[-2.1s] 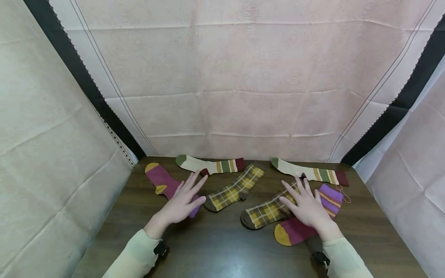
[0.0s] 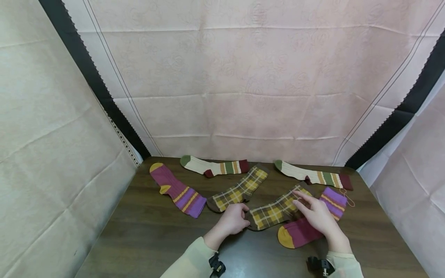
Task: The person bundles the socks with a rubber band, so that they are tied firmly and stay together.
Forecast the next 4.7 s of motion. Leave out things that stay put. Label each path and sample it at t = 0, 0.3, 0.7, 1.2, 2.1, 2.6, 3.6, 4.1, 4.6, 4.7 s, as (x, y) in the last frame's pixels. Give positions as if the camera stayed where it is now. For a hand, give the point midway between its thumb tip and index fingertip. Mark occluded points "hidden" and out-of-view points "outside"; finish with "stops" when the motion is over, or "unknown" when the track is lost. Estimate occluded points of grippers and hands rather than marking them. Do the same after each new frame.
yellow and brown plaid sock: (277, 211) (278, 210) (276, 211) (269, 213) (247, 225) (235, 228) (239, 231) stops
left hand: (248, 218) (246, 218) (241, 219) (233, 219) (205, 222) (194, 218) (196, 217) stops
right hand: (291, 196) (293, 194) (298, 192) (296, 191) (281, 209) (271, 217) (277, 228) stops

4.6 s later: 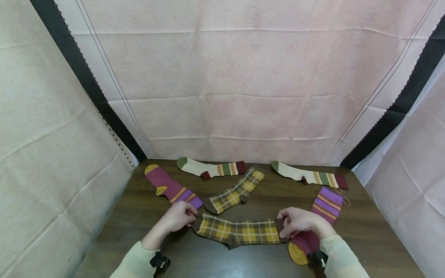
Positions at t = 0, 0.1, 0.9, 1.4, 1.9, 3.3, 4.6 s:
left hand: (194, 218) (194, 218) (194, 214) (195, 209) (200, 206) (209, 195) (210, 202)
right hand: (277, 229) (277, 229) (280, 226) (282, 220) (278, 212) (259, 180) (260, 173)

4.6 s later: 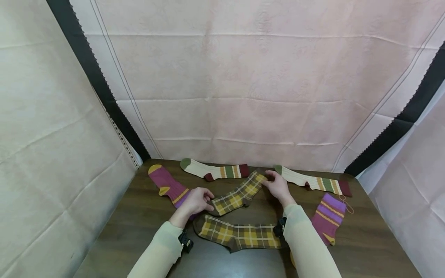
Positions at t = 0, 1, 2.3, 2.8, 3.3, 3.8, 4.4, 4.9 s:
yellow and brown plaid sock: (240, 196) (240, 197) (246, 200) (246, 203) stops
right hand: (263, 177) (264, 174) (273, 186) (275, 188) (272, 190) (275, 194) (276, 196) (279, 194)

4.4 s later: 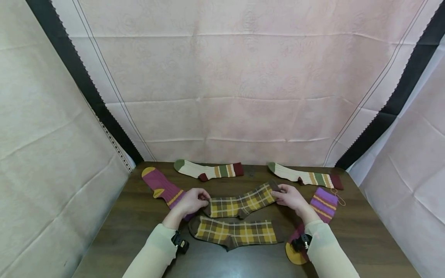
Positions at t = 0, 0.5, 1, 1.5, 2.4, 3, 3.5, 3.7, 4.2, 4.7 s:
yellow and brown plaid sock: (242, 205) (242, 205) (240, 203) (239, 201) (235, 210) (232, 226) (232, 234) stops
left hand: (207, 201) (205, 197) (202, 195) (200, 190) (194, 193) (192, 207) (192, 215) (192, 218) stops
right hand: (270, 192) (272, 190) (273, 191) (274, 193) (274, 201) (271, 216) (271, 223) (270, 223) stops

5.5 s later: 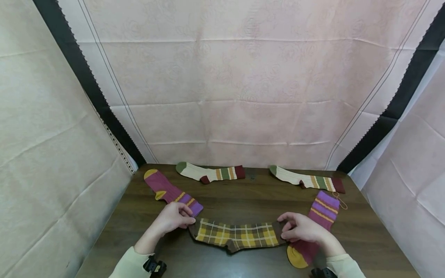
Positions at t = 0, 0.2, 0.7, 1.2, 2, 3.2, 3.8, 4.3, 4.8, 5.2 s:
magenta and purple sock with yellow stripes: (318, 222) (318, 222) (318, 222) (318, 222) (318, 222) (313, 230) (312, 230) (312, 231) stops
left hand: (192, 219) (191, 215) (203, 212) (228, 217) (275, 241) (294, 252) (295, 253) (293, 256) (293, 255) (292, 251)
right hand: (278, 229) (281, 227) (293, 225) (304, 223) (310, 217) (332, 205) (332, 206) (333, 206) (333, 204) (333, 202)

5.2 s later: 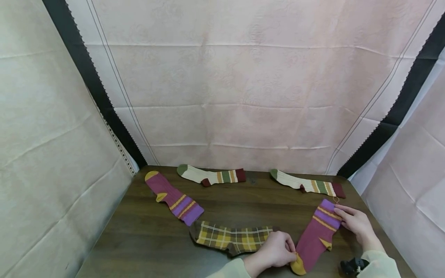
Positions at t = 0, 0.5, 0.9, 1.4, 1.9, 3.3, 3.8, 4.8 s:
magenta and purple sock with yellow stripes: (316, 236) (318, 235) (318, 228) (314, 223) (299, 218) (245, 229) (241, 230) (237, 238)
left hand: (293, 256) (293, 250) (291, 239) (281, 229) (260, 215) (203, 212) (197, 216) (191, 220)
right hand: (334, 206) (343, 207) (346, 206) (347, 206) (337, 207) (288, 225) (283, 226) (282, 235)

